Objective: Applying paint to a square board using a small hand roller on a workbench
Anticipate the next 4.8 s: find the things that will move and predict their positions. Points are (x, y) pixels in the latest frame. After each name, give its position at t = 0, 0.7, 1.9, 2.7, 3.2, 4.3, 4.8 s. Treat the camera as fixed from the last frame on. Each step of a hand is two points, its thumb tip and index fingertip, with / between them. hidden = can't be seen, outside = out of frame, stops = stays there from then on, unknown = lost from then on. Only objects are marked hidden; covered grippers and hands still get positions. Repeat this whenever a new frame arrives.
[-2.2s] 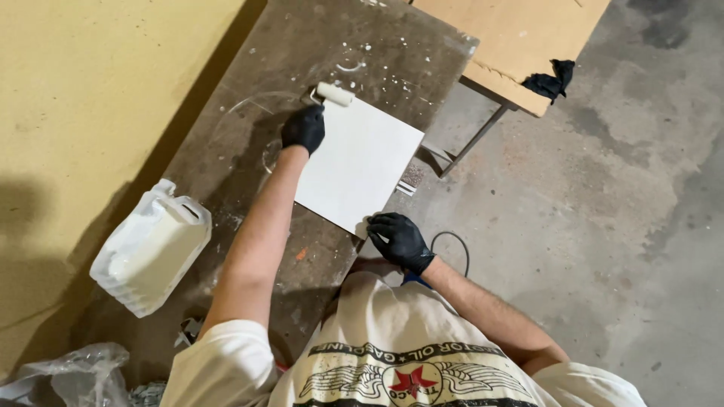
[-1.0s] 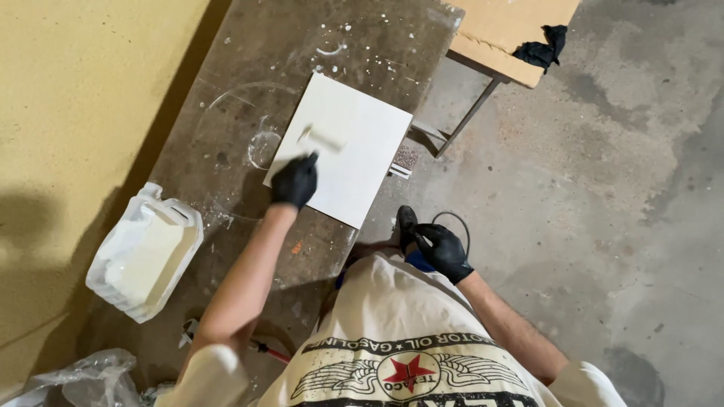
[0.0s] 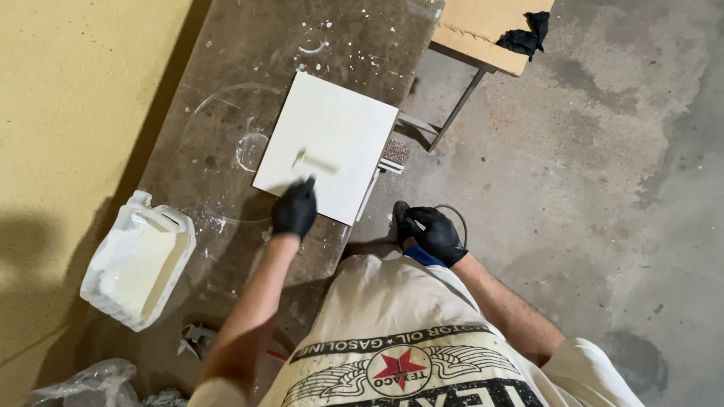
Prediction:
small white paint roller: (321, 162) (324, 176) (359, 145) (344, 194) (369, 146) (357, 186) (357, 209)
left hand: (310, 187)/(313, 177) (315, 203)/(317, 190) (351, 175)/(352, 162) (335, 220)/(337, 207) (361, 185)/(360, 168) (355, 233)/(339, 210) (276, 230)/(281, 228)
right hand: (406, 220)/(406, 214) (410, 218)/(410, 214) (423, 217)/(422, 212) (424, 220)/(424, 216) (430, 221)/(430, 217) (358, 238)/(356, 230) (385, 233)/(377, 218)

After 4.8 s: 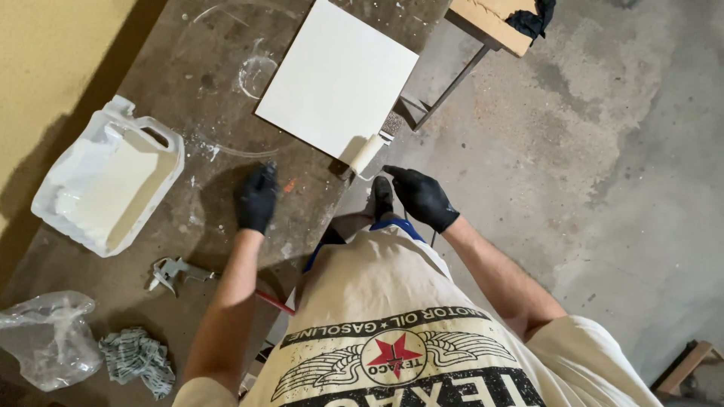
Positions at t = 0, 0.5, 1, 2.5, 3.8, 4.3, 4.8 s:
small white paint roller: (366, 155) (290, 114) (277, 111) (354, 154) (375, 140) (321, 108) (285, 101)
left hand: (270, 173)/(276, 172) (248, 161)/(255, 173) (249, 166)/(258, 175) (252, 168)/(256, 180) (244, 169)/(255, 180) (249, 168)/(259, 176) (255, 169)/(265, 182)
right hand: (392, 183)/(387, 166) (321, 136)/(314, 123) (307, 134)/(301, 127) (386, 175)/(376, 165) (387, 119)/(381, 115) (347, 83)/(338, 88) (290, 71)/(283, 75)

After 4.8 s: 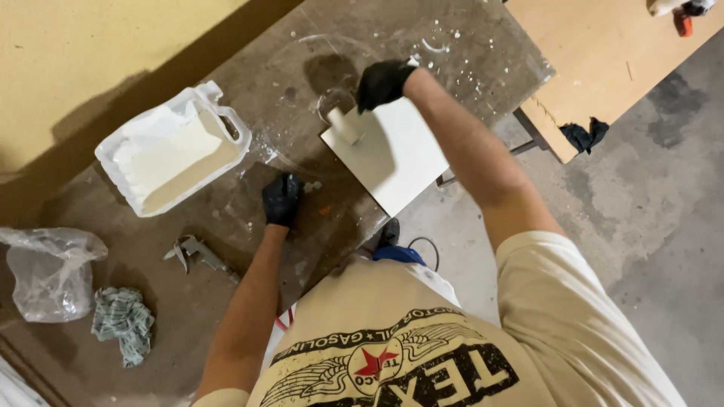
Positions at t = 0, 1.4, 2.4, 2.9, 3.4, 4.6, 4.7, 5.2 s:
small white paint roller: (343, 125) (386, 195) (423, 76) (408, 58) (403, 60) (465, 134) (460, 126) (466, 148)
left hand: (290, 174)/(294, 188) (291, 174)/(294, 184) (302, 159)/(306, 173) (304, 162)/(308, 173) (306, 163)/(313, 174) (294, 158)/(302, 174) (294, 158)/(304, 172) (297, 163)/(304, 168)
right hand: (357, 101)/(350, 102) (408, 225)/(403, 209) (443, 110)/(443, 100) (426, 88)/(422, 79) (421, 90)/(420, 80) (484, 160)/(483, 150) (479, 154)/(479, 145) (478, 184)/(478, 172)

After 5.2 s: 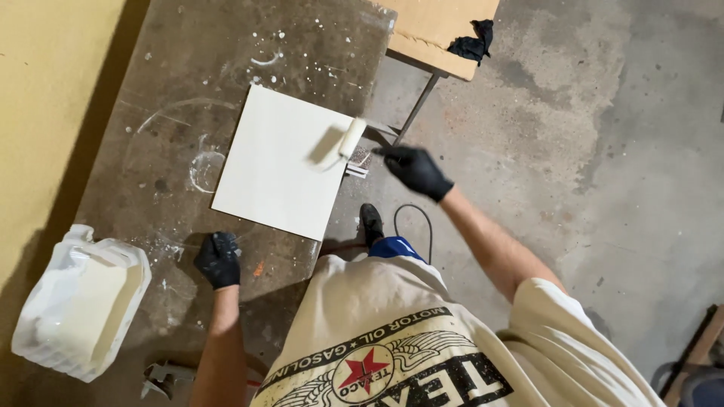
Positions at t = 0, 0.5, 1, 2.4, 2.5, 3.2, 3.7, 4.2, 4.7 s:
small white paint roller: (352, 139) (283, 209) (302, 239) (308, 225) (302, 233) (311, 139) (295, 196) (270, 210) (309, 102)
left hand: (219, 234)/(229, 234) (313, 256)/(291, 235) (295, 284)/(295, 265) (300, 264)/(302, 242) (293, 276)/(295, 254) (307, 170)/(310, 151) (290, 233)/(292, 208) (264, 243)/(268, 223) (298, 133)/(304, 117)
right hand: (382, 165)/(377, 153) (308, 246)/(301, 237) (404, 253)/(399, 248) (383, 249)/(382, 244) (381, 250)/(380, 245) (388, 246)/(387, 242) (385, 248)/(382, 242) (373, 255)/(372, 248) (391, 244)/(390, 240)

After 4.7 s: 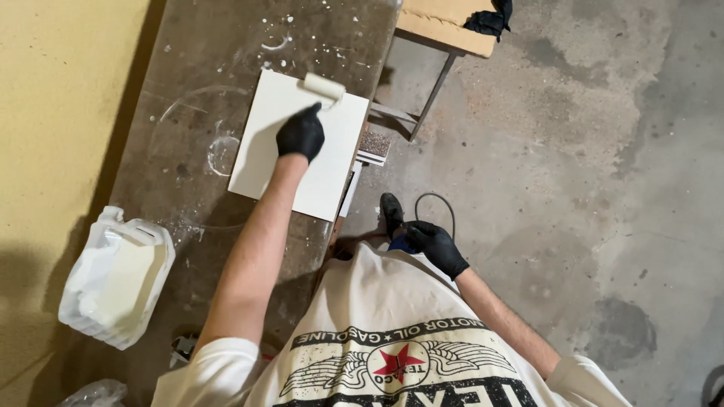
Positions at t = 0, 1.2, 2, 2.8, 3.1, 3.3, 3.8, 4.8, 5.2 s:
small white paint roller: (324, 87) (307, 83) (258, 193) (268, 157) (242, 197) (245, 185) (270, 67) (234, 186) (256, 82)
left hand: (314, 119)/(319, 102) (301, 113)/(304, 98) (253, 229)/(256, 211) (266, 190)/(268, 175) (239, 234)/(240, 217) (239, 217)/(242, 203) (262, 91)/(267, 85) (229, 217)/(234, 199) (252, 109)/(256, 108)
right hand: (409, 227)/(408, 223) (400, 221)/(401, 216) (380, 235)/(380, 230) (395, 224)/(393, 220) (380, 235)/(378, 229) (380, 236)/(378, 231) (400, 220)/(402, 215) (385, 237)/(384, 230) (395, 223)/(394, 219)

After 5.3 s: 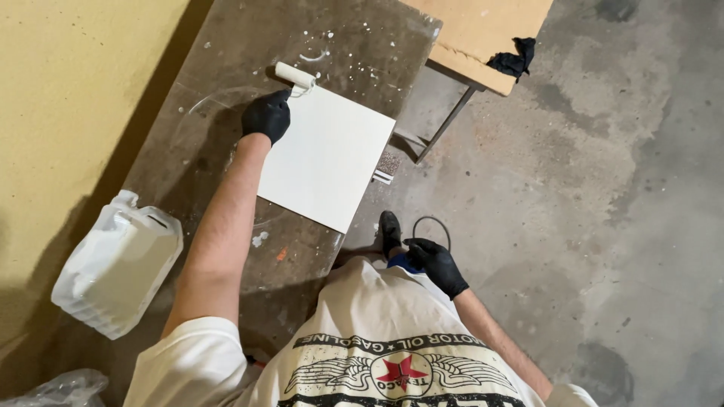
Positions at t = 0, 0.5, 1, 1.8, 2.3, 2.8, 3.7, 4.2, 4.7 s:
small white paint roller: (294, 76) (259, 171) (310, 202) (268, 178) (273, 178) (344, 216) (391, 128) (304, 87) (397, 126)
left hand: (284, 99)/(289, 98) (252, 199)/(255, 194) (329, 253)/(311, 242) (258, 250)/(264, 256) (257, 251)/(264, 257) (260, 252)/(265, 254) (252, 221)/(261, 222) stops
right hand: (407, 244)/(405, 239) (383, 261)/(379, 250) (324, 235)/(324, 224) (299, 191)/(293, 181) (304, 193)/(302, 183) (374, 230)/(367, 220) (418, 143)/(414, 138) (330, 95)/(326, 96) (427, 138)/(421, 137)

